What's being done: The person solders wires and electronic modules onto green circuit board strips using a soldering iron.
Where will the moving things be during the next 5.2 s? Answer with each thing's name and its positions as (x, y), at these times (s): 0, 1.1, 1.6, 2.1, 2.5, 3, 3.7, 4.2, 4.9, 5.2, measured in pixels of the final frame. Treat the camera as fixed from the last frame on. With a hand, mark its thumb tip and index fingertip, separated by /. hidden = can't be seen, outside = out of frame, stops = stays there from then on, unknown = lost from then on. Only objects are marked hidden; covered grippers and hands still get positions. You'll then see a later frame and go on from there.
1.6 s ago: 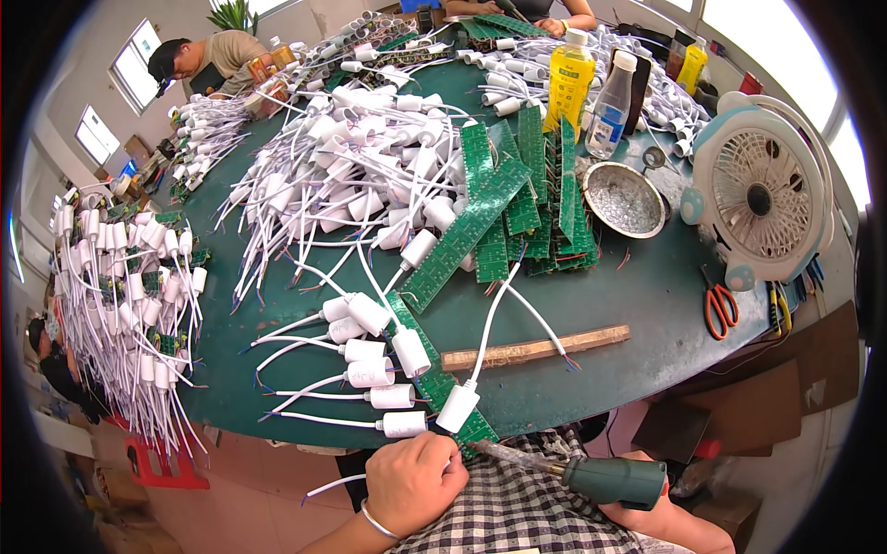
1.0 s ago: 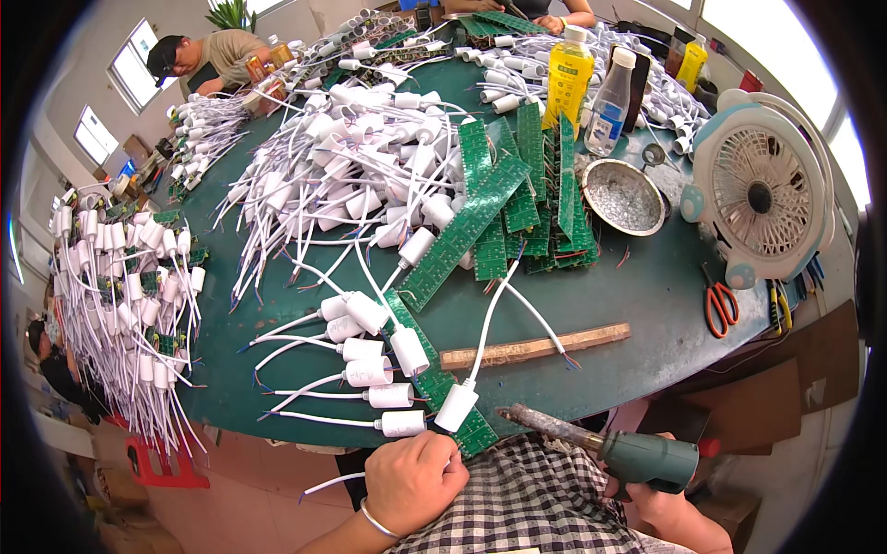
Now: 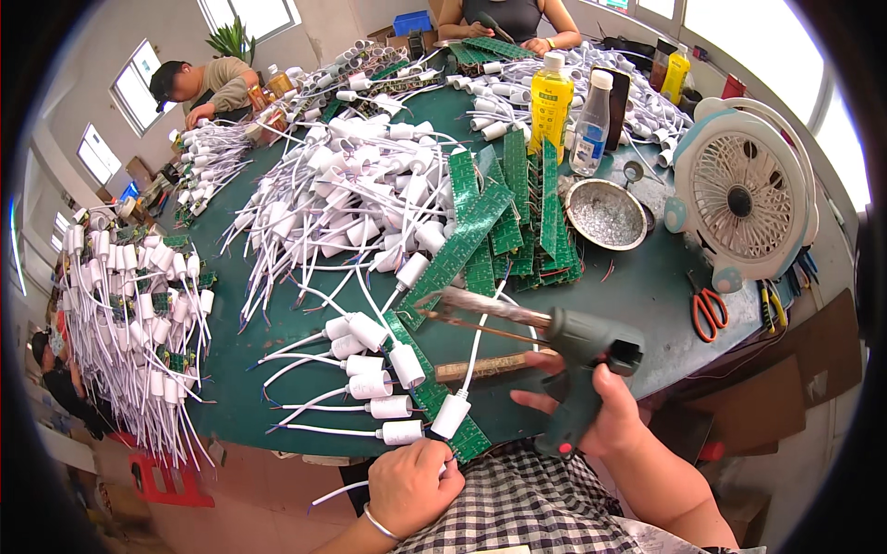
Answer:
green soldering gun: (579, 337) (661, 310) (642, 326) (642, 327) (658, 326) (657, 323) (659, 323) (666, 326) (661, 341) (658, 351)
green circuit board strip with white modules attached: (431, 391) (240, 343) (59, 404) (61, 291) (78, 287) (76, 291) (89, 279) (89, 271) hidden hidden
green circuit board strip: (455, 253) (455, 253) (455, 253) (455, 253) (455, 253) (455, 253) (455, 253) (455, 253) (455, 253) (472, 233)
left hand: (450, 465)/(442, 462) (147, 383)/(158, 363) unknown
right hand: (604, 369)/(555, 332) (678, 344)/(653, 310) (641, 359)/(619, 339) (650, 362)/(623, 324) (659, 359)/(636, 319) (660, 356)/(639, 316) (666, 353)/(644, 322) (668, 358)/(645, 321) (658, 375)/(639, 334) (652, 385)/(635, 342)

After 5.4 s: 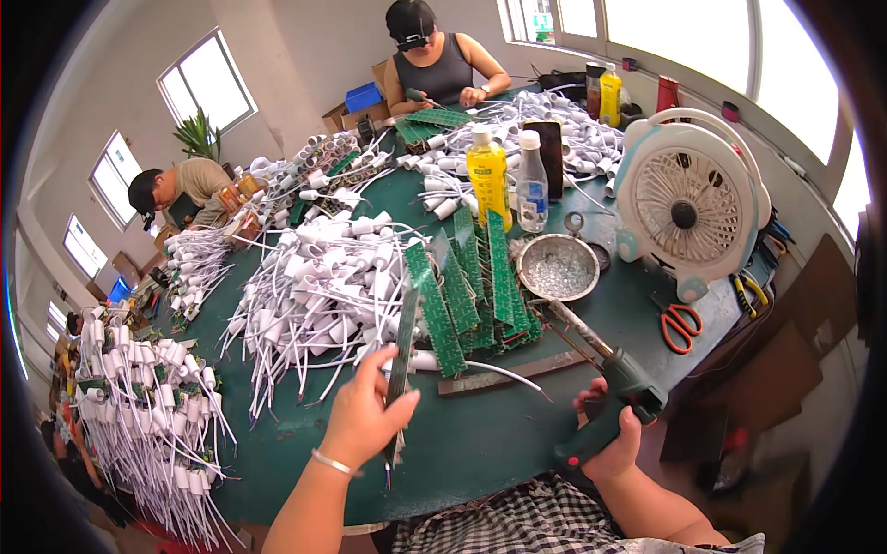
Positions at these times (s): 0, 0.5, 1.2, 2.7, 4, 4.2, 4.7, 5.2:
green soldering gun: (628, 379) (627, 375) (626, 369) (623, 361) (633, 353) (633, 354) (633, 356) (648, 355)
green circuit board strip: (402, 367) (443, 458) (451, 455) (451, 455) (449, 455) (467, 449) (474, 453) (467, 449)
flat metal bar: (513, 374) (513, 374) (513, 374) (513, 374) (513, 374) (513, 374) (526, 371) (521, 395)
left hand: (418, 403)/(393, 356) (461, 471)/(424, 439) (456, 380)/(469, 320) (457, 356)/(469, 295) (449, 515)/(470, 468) (485, 506)/(499, 450) (473, 399)/(468, 374) (490, 430)/(477, 411)

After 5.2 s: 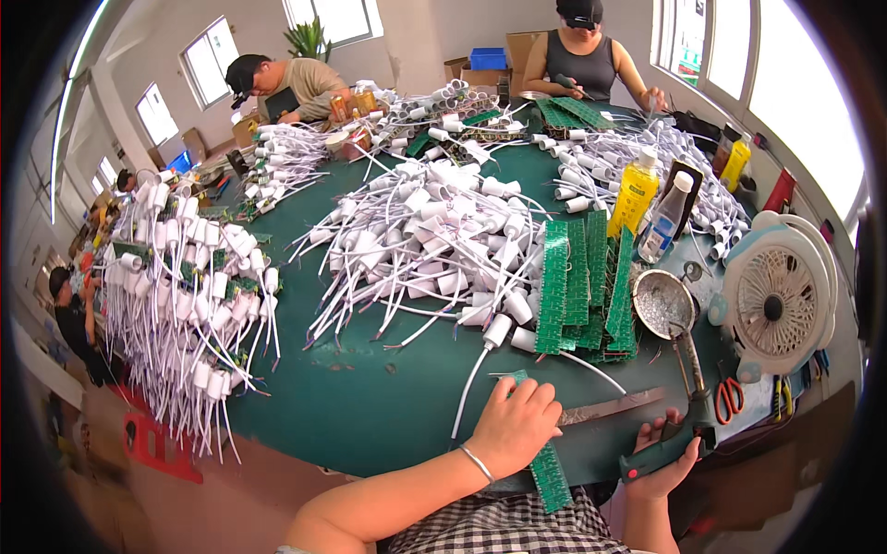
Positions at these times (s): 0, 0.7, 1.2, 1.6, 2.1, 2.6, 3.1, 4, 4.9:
green soldering gun: (700, 415) (701, 428) (695, 418) (695, 414) (697, 413) (704, 410) (698, 434) outside outside
bunch of white wired modules: (381, 229) (407, 215) (407, 194) (427, 148) (418, 318) (436, 318) stops
white cylindrical module with wire: hidden hidden hidden (397, 392) (397, 392) (335, 451) (496, 491) (515, 514) (514, 517)
left hand: (558, 432)/(556, 411) (387, 224)/(390, 207) (370, 170)/(368, 168) (337, 126)/(334, 120) (350, 347)/(351, 325) (329, 474)/(347, 453) (503, 504)/(509, 488) (530, 514)/(530, 512) (528, 513)/(527, 511)
right hand: (699, 438)/(682, 412) (699, 447)/(682, 427) (694, 439)/(677, 417) (694, 435)/(676, 414) (699, 437)/(677, 417) (704, 433)/(684, 413) (704, 459)/(674, 434) outside/(634, 539) outside/(627, 544)

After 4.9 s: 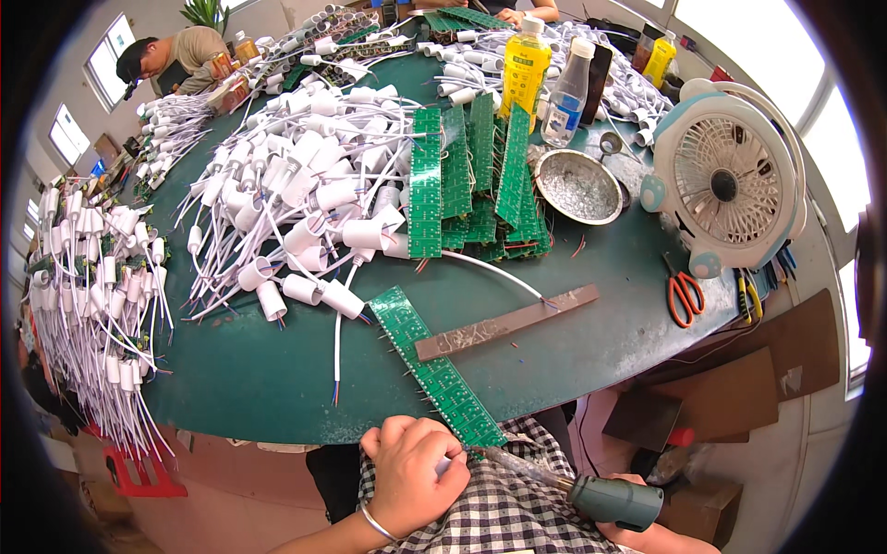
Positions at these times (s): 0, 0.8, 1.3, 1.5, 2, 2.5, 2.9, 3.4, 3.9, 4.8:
green soldering gun: (606, 499) (620, 486) (617, 485) (616, 481) (615, 481) (609, 435) (550, 451) (609, 475) (607, 499) (635, 459)
right hand: (589, 517)/(596, 483) (606, 506)/(591, 482) (607, 508)/(588, 481) (606, 504)/(587, 480) (605, 504)/(585, 480) (605, 488)/(545, 403) (548, 496)/(504, 398) (609, 524)/(591, 464) (585, 521)/(584, 510) (618, 485)/(598, 460)

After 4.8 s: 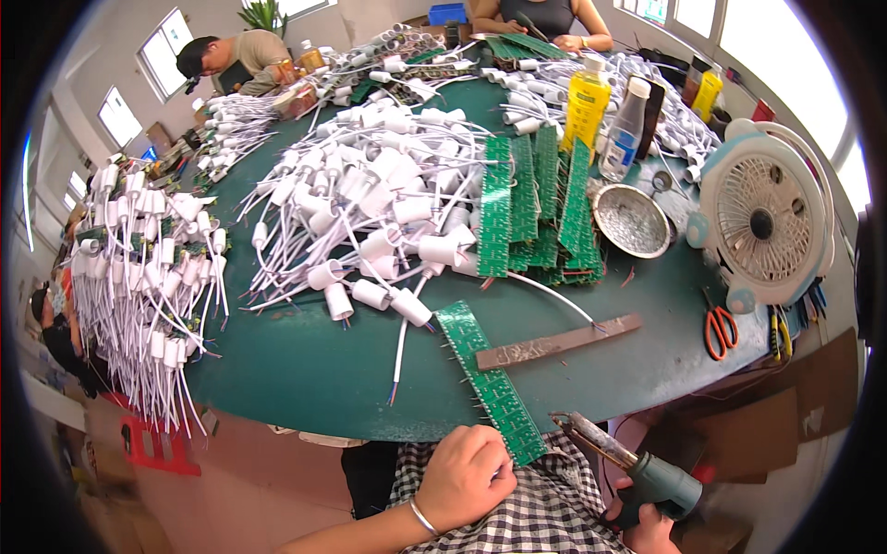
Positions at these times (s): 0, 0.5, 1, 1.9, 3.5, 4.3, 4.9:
green soldering gun: (658, 481) (654, 471) (646, 481) (626, 510) (618, 509) (613, 506) (648, 487)
white cylindrical module with wire: (410, 307) (410, 307) (467, 435) (475, 456) (476, 455) (478, 451) (482, 448)
left hand: (505, 466)/(500, 463) (422, 354)/(434, 326) (475, 451)/(481, 436) (488, 455)/(482, 453) (486, 453)/(482, 452) (488, 449)/(482, 452) (490, 445)/(484, 447)
right hand: (640, 503)/(624, 480) (641, 501)/(622, 477) (641, 500)/(613, 481) (617, 525)/(614, 504) (602, 522)/(599, 512) (598, 519)/(601, 504) (637, 511)/(614, 484)

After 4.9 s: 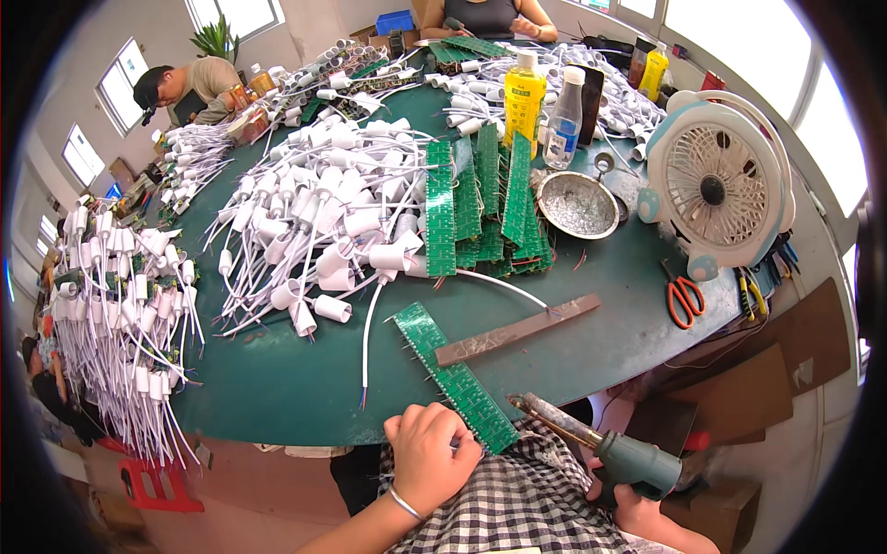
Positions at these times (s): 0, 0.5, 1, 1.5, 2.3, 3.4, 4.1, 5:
green soldering gun: (631, 461) (628, 449) (640, 438) (643, 440) (638, 435) (512, 441) (539, 420) (550, 423)
white cylindrical module with wire: (333, 309) (333, 309) (333, 309) (331, 314) (181, 327) hidden (467, 453) (471, 451)
left hand: (466, 437)/(460, 440) (466, 439)/(461, 436) (346, 325)/(339, 316) (338, 332)/(331, 303) (170, 327)/(178, 297) (488, 461)/(495, 437) (488, 453)/(489, 437) (493, 437)/(483, 436)
right hand: (622, 485)/(598, 462) (615, 473)/(599, 451) (626, 462)/(620, 428) (623, 462)/(623, 431) (627, 459)/(614, 428) (494, 468)/(508, 413) (494, 444)/(501, 436) (496, 437)/(496, 431)

